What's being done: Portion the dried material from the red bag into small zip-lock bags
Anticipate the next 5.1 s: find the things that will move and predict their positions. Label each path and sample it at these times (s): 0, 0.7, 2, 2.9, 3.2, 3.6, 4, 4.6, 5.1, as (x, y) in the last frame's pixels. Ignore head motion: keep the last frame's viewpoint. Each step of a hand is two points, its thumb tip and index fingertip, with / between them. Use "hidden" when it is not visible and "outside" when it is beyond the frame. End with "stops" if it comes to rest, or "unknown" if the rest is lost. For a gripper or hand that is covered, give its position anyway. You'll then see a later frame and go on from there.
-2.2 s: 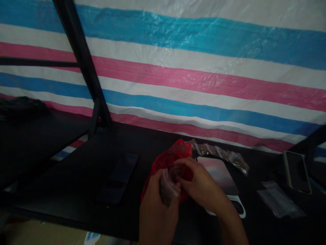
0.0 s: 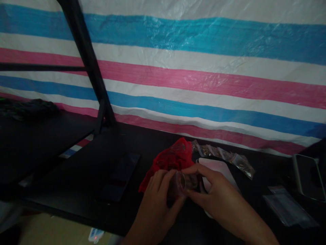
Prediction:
red plastic bag: (171, 160) (171, 160) (171, 160) (167, 172) (164, 173) (157, 170) stops
small clear plastic cup: (190, 181) (189, 172) (168, 178) (168, 178) (168, 178) (168, 178) (168, 178) hidden hidden
small clear zip-lock bag: (176, 186) (174, 183) (213, 175) (212, 175) (211, 175) (210, 175) (212, 173) (182, 173) (176, 176)
left hand: (176, 190)/(177, 172) (171, 187)/(171, 169) (159, 176)/(154, 162) (146, 175)/(150, 171) (153, 182)/(155, 175) (186, 201)/(199, 196) unknown
right hand: (184, 189)/(178, 178) (185, 178)/(180, 164) (224, 165)/(221, 169) (196, 171)/(189, 155) (208, 169)/(208, 149) (229, 166)/(225, 166) (224, 163)/(221, 167) (184, 157)/(184, 155) (175, 160)/(171, 159)

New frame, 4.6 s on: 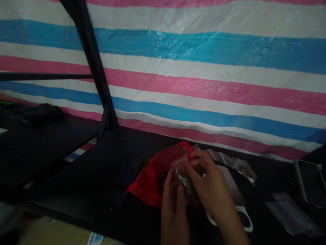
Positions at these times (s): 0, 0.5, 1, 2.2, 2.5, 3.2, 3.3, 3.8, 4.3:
small clear zip-lock bag: (184, 178) (177, 181) (179, 179) (217, 183) (217, 183) (217, 182) (217, 182) (202, 204) (181, 193)
left hand: (179, 180)/(171, 167) (174, 181)/(167, 172) (178, 183)/(171, 170) (184, 207)/(189, 204) (191, 215)/(196, 214) (190, 221)/(199, 223) (191, 221)/(201, 224) (195, 197)/(194, 188) (177, 187)/(182, 184)
right hand: (186, 162)/(186, 160) (177, 165)/(173, 164) (179, 164)/(175, 164) (237, 169)/(230, 168) (239, 168)/(231, 172) (232, 170)/(226, 177) (230, 171)/(225, 177) (218, 188)/(217, 191) (187, 181)/(188, 183)

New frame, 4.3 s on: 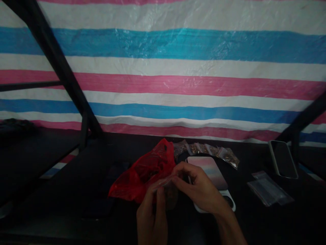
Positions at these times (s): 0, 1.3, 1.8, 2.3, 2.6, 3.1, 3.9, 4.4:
small clear zip-lock bag: (168, 190) (224, 154) (227, 156) stops
small clear zip-lock bag: (263, 191) (263, 191) (258, 188) (253, 185) (210, 200) (154, 173) (146, 184) (168, 212)
right hand: (169, 178)/(171, 180) (233, 153)/(234, 152) (258, 172)/(258, 169) (258, 169)/(256, 167) (216, 171)/(212, 166) (160, 188)/(158, 186) (148, 198)/(140, 203) (161, 203)/(155, 208)

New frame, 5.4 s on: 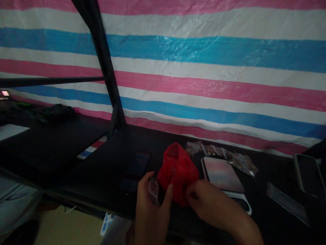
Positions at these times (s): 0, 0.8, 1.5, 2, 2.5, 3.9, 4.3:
red plastic bag: (177, 173) (180, 171) (183, 169) (186, 172) (181, 172) (182, 175) (182, 178)
small clear plastic cup: hidden (184, 178) (185, 174) (184, 177) (183, 180) hidden (183, 189)
small clear zip-lock bag: (153, 189) (157, 181) (163, 176) (165, 185) (160, 176) (162, 184) (158, 180)
left hand: (169, 181)/(152, 173) (166, 183)/(158, 168) (172, 174)/(165, 172) (172, 177)/(168, 171) (170, 177)/(163, 167) (178, 189)/(164, 173) (174, 187)/(160, 171)
right hand: (191, 196)/(189, 213) (185, 182)/(181, 174) (188, 172)/(184, 171) (190, 176)/(186, 168) (192, 183)/(187, 178) (189, 192)/(183, 186) (189, 192)/(188, 188)

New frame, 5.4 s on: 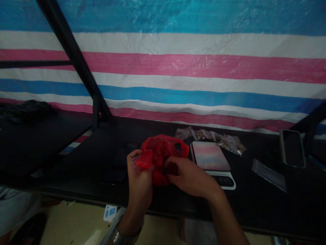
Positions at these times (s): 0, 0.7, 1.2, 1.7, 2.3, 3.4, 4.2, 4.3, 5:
small clear plastic cup: hidden (178, 166) (178, 165) (179, 164) (179, 155) (167, 151) (166, 151) (168, 147) (169, 140)
small clear zip-lock bag: (138, 164) (137, 159) (128, 162) (126, 152) (166, 161) (161, 160) (157, 159) (159, 156) (153, 149)
left hand: (154, 165)/(140, 152) (154, 160)/(135, 143) (134, 149)/(127, 142) (132, 154)/(120, 138) (168, 159)/(170, 160) (166, 160)/(165, 149) (163, 157)/(159, 144) (165, 155)/(162, 142) (161, 151)/(149, 133)
right hand: (171, 176)/(163, 172) (183, 165)/(181, 166) (187, 164)/(186, 166) (186, 161)/(183, 162) (183, 153)/(181, 153) (171, 156)/(164, 147) (169, 157)/(163, 145) (171, 155)/(166, 142) (171, 142)/(173, 133)

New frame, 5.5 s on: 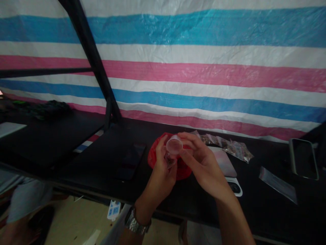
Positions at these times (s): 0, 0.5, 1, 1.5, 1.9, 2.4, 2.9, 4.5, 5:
red plastic bag: (171, 158) (171, 158) (171, 158) (175, 159) (179, 163) (174, 164) (173, 159) (168, 159) (175, 158)
small clear plastic cup: (174, 145) (172, 143) (178, 149) (186, 168) (184, 159) hidden hidden hidden hidden
small clear zip-lock bag: (170, 159) (170, 157) (153, 161) (158, 161) (144, 162) (130, 167) (152, 165) hidden (146, 160)
left hand: (176, 158)/(166, 137) (185, 165)/(171, 139) (163, 151)/(159, 145) (159, 166)/(160, 151) (160, 161)/(150, 153) (146, 161)/(137, 154) (175, 170)/(155, 153) unknown
right hand: (177, 150)/(176, 136) (174, 147)/(176, 134) (179, 155)/(178, 145) (189, 171)/(186, 165) (187, 163)/(186, 157) (193, 166)/(186, 160) (186, 168)/(181, 155) (177, 166)/(175, 165) (177, 166)/(179, 161)

